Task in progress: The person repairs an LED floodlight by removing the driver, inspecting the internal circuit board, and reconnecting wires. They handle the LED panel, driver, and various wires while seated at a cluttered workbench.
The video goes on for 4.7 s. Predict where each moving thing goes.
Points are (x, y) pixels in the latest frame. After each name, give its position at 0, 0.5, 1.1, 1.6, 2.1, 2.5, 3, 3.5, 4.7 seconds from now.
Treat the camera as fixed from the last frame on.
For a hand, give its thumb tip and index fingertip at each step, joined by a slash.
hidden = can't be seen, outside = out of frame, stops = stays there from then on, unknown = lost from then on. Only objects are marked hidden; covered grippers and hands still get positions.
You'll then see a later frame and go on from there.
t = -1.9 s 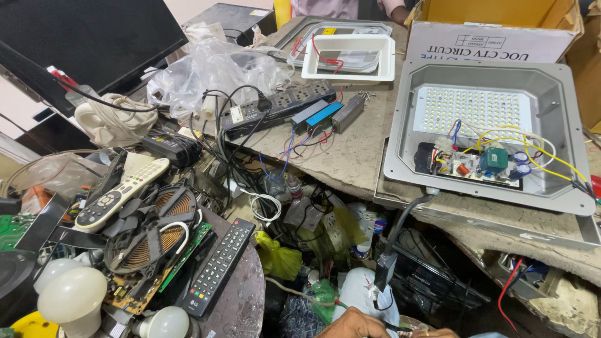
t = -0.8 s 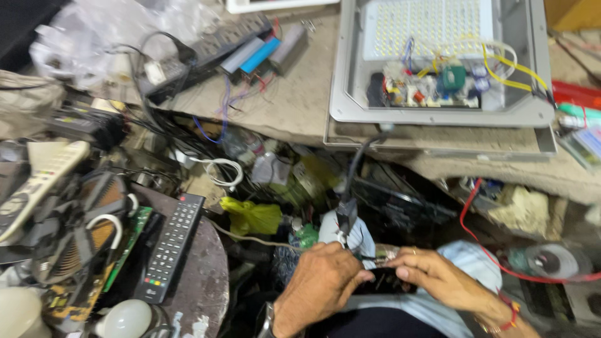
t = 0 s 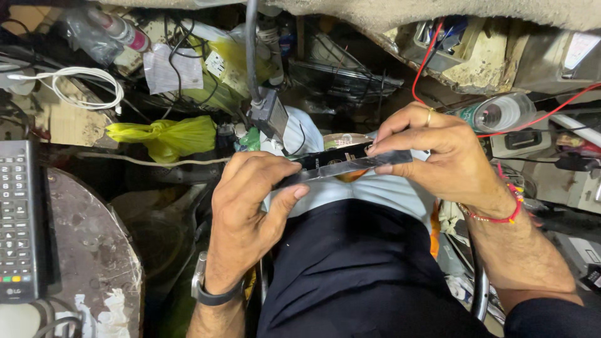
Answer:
creased black plastic sheet with shield logo: (343, 162) (334, 186) (283, 113) outside outside outside outside outside outside
left hand: (308, 188)/(295, 165) (322, 213)/(318, 205) (253, 179)/(248, 160) outside outside outside outside outside outside
right hand: (382, 171)/(375, 150) (385, 186)/(370, 181) (529, 147)/(507, 76) outside outside outside outside outside outside

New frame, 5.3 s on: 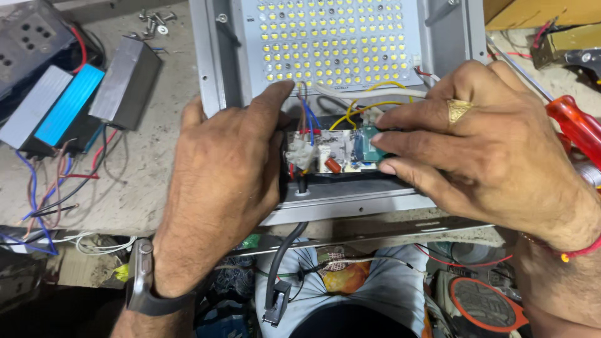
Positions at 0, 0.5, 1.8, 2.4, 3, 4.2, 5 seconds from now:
LED driver circuit board: (352, 150) (359, 153) (370, 159) (370, 159) (350, 148) (347, 144) (347, 144)
creased black plastic sheet with shield logo: (346, 177) (349, 179) (346, 170) (346, 170) (346, 170) (346, 170) (342, 163)
left hand: (271, 139)/(280, 86) (268, 144)/(283, 91) (267, 116)/(265, 88) (282, 110)/(266, 80) (257, 100)/(250, 70) (246, 98)/(239, 53) (257, 126)/(283, 78)
right hand: (390, 169)/(384, 139) (404, 169)/(395, 141) (516, 104)/(517, 78) (445, 113)/(465, 65) (382, 138)/(404, 63) (384, 151)/(376, 115) (381, 154)/(371, 117)

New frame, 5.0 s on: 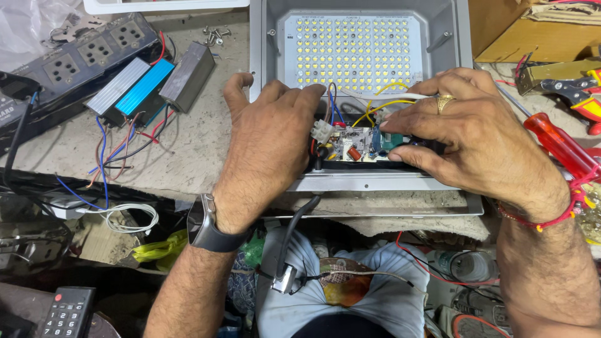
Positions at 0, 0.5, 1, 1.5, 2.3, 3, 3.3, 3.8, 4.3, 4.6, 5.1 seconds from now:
LED driver circuit board: (370, 143) (372, 144) (374, 143) (379, 149) (381, 151) (379, 151) (380, 150) (391, 151) (383, 151) stops
left hand: (294, 128)/(321, 92) (300, 128)/(320, 104) (300, 134)/(317, 111) (304, 126)/(317, 116) (317, 116)/(324, 118) (316, 119)/(319, 115) (315, 116)/(321, 114) (319, 120)/(320, 115) (320, 115)/(316, 109) (319, 115)/(313, 114) (331, 118)/(318, 116)
right hand: (395, 159)/(389, 128) (396, 160)/(391, 127) (396, 162)/(392, 130) (398, 161)/(397, 132) (403, 160)/(397, 133) (398, 163)/(396, 116) (398, 160)/(394, 116) (399, 164)/(396, 121) (395, 166)/(390, 126) (393, 165)/(388, 126) (397, 167)/(393, 124)

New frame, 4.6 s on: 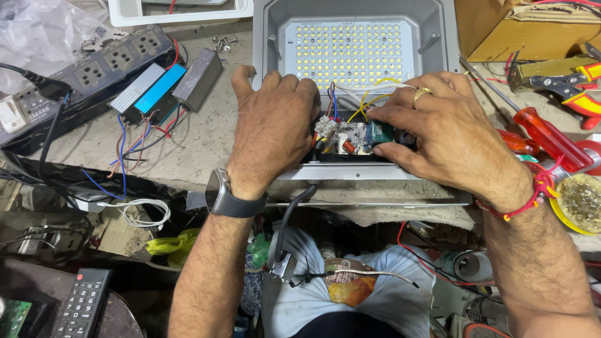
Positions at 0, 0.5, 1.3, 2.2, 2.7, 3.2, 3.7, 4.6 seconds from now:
LED driver circuit board: (364, 136) (366, 136) (363, 138) (366, 140) (371, 149) (369, 164) (395, 165) (376, 139)
creased black plastic sheet with shield logo: (353, 158) (354, 158) (353, 162) (357, 165) (342, 164) stops
left hand: (312, 109)/(307, 109) (323, 112)/(312, 110) (305, 127)/(315, 117) (311, 114)/(315, 109) (287, 91)/(294, 73) (279, 114)/(282, 108) (269, 112)/(279, 93) (267, 107)/(276, 78)
right hand: (379, 152)/(373, 116) (382, 154)/(377, 114) (385, 157)/(378, 121) (385, 152)/(376, 122) (401, 168)/(389, 131) (406, 186)/(392, 151) (427, 184)/(416, 147) (403, 157)/(392, 123)

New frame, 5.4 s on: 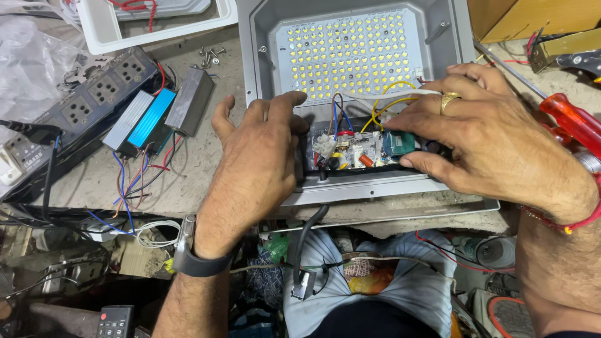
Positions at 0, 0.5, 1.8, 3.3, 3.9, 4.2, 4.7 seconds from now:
LED driver circuit board: (377, 148) (379, 152) (379, 150) (381, 138) (376, 158) (378, 159) (381, 165)
flat black plastic sheet with UHD print: hidden hidden (313, 41) (296, 65) (284, 61) (291, 65) (303, 74)
left hand: (284, 148)/(300, 94) (295, 142)/(306, 128) (267, 32)/(261, 31) (299, 142)/(298, 92) (307, 152)/(295, 88) (286, 123)/(294, 83) (283, 117)/(268, 67)
right hand: (407, 164)/(394, 122) (406, 169)/(394, 129) (409, 164)/(394, 132) (410, 152)/(430, 118) (411, 174)/(414, 135) (416, 178)/(411, 138) (415, 183)/(403, 141)

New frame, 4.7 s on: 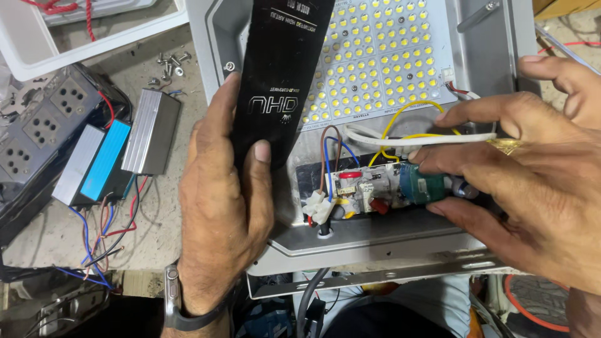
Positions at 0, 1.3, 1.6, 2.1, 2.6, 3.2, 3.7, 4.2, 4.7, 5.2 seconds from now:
LED driver circuit board: (394, 186) (384, 164) (403, 140) (399, 137) (443, 124) (453, 175) (372, 175) hidden hidden hidden
creased black plastic sheet with shield logo: (362, 164) (362, 164) (362, 164) (362, 164) (365, 158) (232, 63) (370, 316) (394, 327) outside outside
flat black plastic sheet with UHD print: (280, 80) (183, 100) (63, 165) (123, 151) (172, 223) (172, 223) (172, 223) hidden hidden hidden
left hand: (260, 142)/(226, 80) (181, 138)/(117, 96) (48, 210)/outside (121, 163)/(70, 158) (326, 192)/(302, 144) (218, 96)/(183, 55) outside/(303, 333) outside/(371, 325) outside outside
right hand: (439, 206)/(424, 158) (417, 182)/(423, 133) (432, 162)/(466, 126) (436, 156)/(482, 110) (474, 134)/(562, 96) (473, 195)/(534, 140) (410, 190)/(406, 139) (425, 325)/(411, 299) outside/(421, 330) outside

